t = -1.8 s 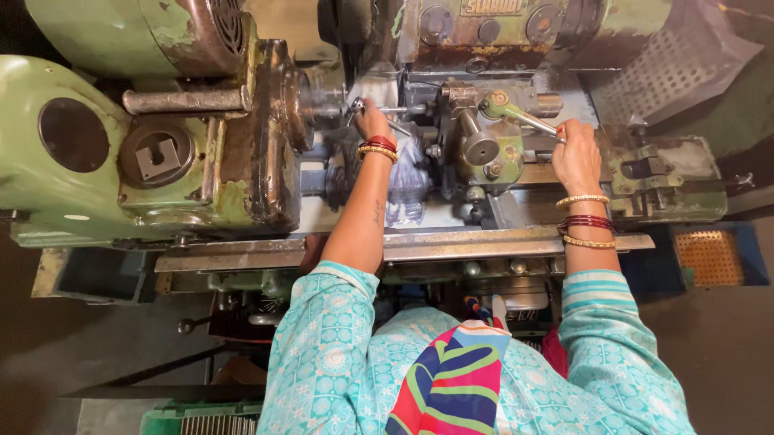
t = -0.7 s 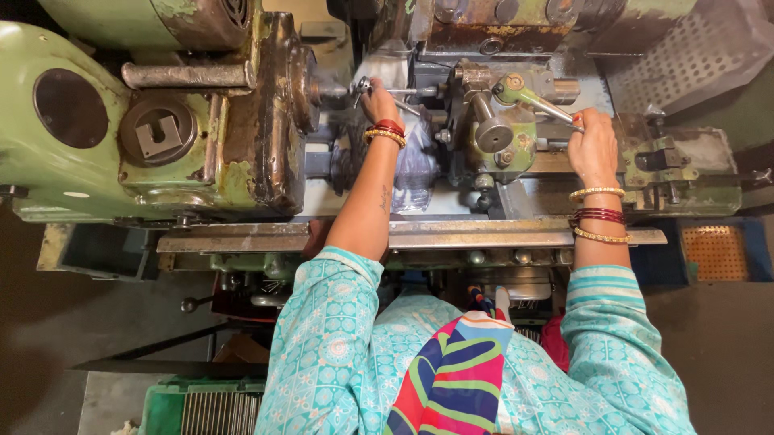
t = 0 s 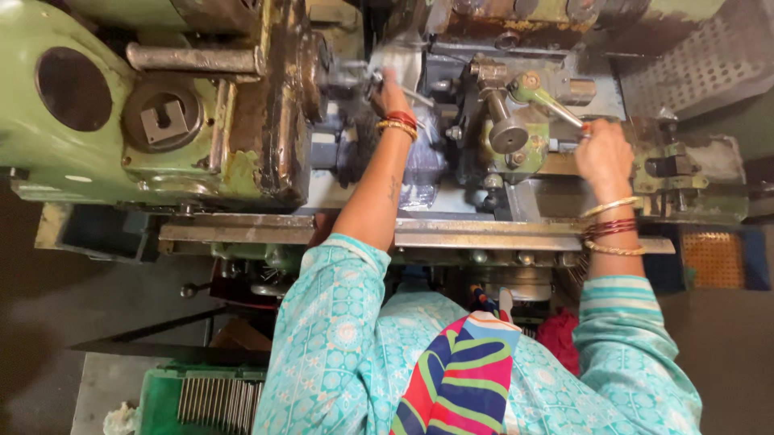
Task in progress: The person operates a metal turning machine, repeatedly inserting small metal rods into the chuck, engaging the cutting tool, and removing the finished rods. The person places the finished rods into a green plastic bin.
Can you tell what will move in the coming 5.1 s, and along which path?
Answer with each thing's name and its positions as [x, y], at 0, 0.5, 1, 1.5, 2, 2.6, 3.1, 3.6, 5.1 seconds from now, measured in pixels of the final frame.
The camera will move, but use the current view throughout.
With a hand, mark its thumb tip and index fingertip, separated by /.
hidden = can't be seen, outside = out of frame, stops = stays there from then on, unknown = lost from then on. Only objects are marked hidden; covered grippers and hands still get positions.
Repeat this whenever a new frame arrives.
small steel rod: [393, 85] [408, 123] [403, 114] [402, 105] [404, 106] [396, 124] [171, 329] [213, 397] hidden
small steel rod: [408, 92] [404, 108] [397, 97] [401, 86] [399, 86] [377, 102] stops
round metal clamp collar: hidden hidden hidden hidden hidden hidden [163, 313] [238, 357] [373, 275]
round metal clamp collar: [376, 77] [375, 94] [367, 86] [364, 84] [361, 83] [353, 89] hidden hidden hidden
left hand: [386, 69]/[387, 74] [385, 85]/[387, 97] [376, 79]/[381, 86] [368, 70]/[379, 72] [369, 66]/[379, 70] [411, 133]/[386, 102] [169, 302]/[162, 303] [234, 370]/[219, 368] outside
right hand: [583, 137]/[584, 130] [592, 130]/[593, 122] [596, 131]/[598, 123] [581, 141]/[585, 133] [673, 156]/[680, 118] [582, 248]/[583, 236] [381, 309]/[381, 305] [261, 336]/[261, 347] [393, 279]/[394, 281]

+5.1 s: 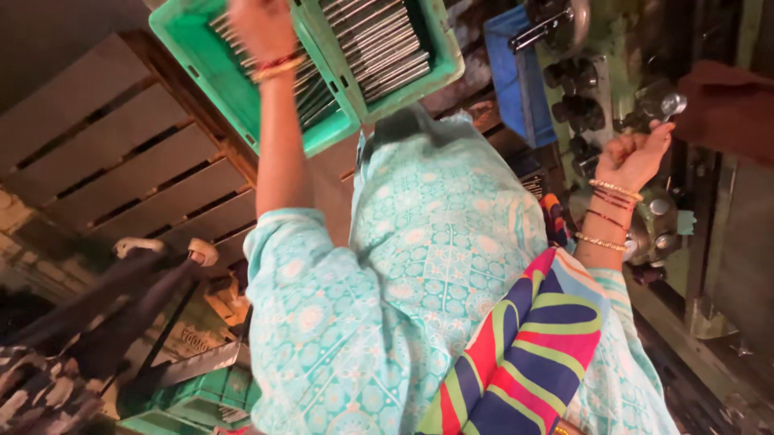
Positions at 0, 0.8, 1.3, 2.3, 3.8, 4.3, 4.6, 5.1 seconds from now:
small steel rod: hidden [292, 43] [505, 43] [643, 13] outside outside outside outside
round metal clamp collar: [672, 105] [653, 68] outside [660, 63] outside outside outside outside
small metal key: hidden hidden [513, 99] hidden outside outside hidden hidden
left hand: [283, 3]/[280, 12] [292, 26]/[296, 24] [535, 31]/outside [679, 67]/[656, 61] outside outside outside outside
right hand: [671, 128]/[654, 127] [658, 86]/[638, 92] [553, 24]/[532, 43] [610, 51]/[589, 91] outside outside outside outside

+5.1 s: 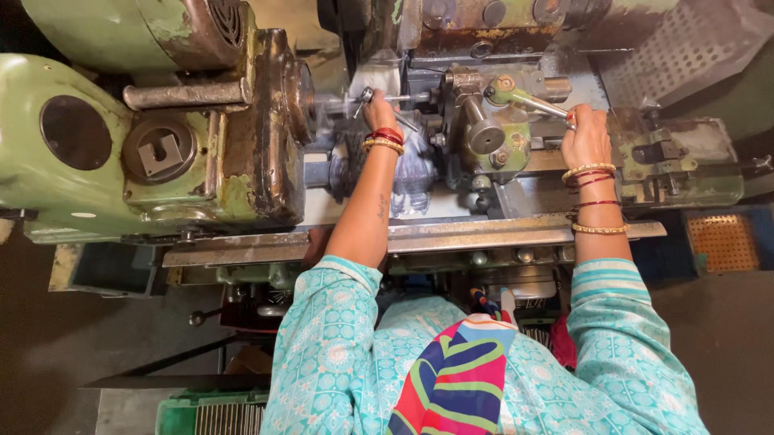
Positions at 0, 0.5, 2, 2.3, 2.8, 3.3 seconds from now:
small steel rod: [394, 98] [394, 98] [380, 102] [375, 124] [384, 121] [384, 119]
small steel rod: [397, 115] [396, 110] [394, 106] [392, 113] [388, 103] [385, 101]
round metal clamp collar: [368, 94] [364, 94] [361, 93] [359, 103] [353, 102] [349, 103]
left hand: [376, 89]/[380, 92] [371, 85]/[379, 89] [371, 87]/[373, 91] [368, 93]/[370, 101] [360, 91]/[370, 91] [354, 88]/[365, 91]
right hand: [575, 124]/[572, 116] [572, 126]/[569, 115] [563, 125]/[562, 128] [569, 129]/[568, 122] [578, 128]/[576, 122] [611, 132]/[602, 120]

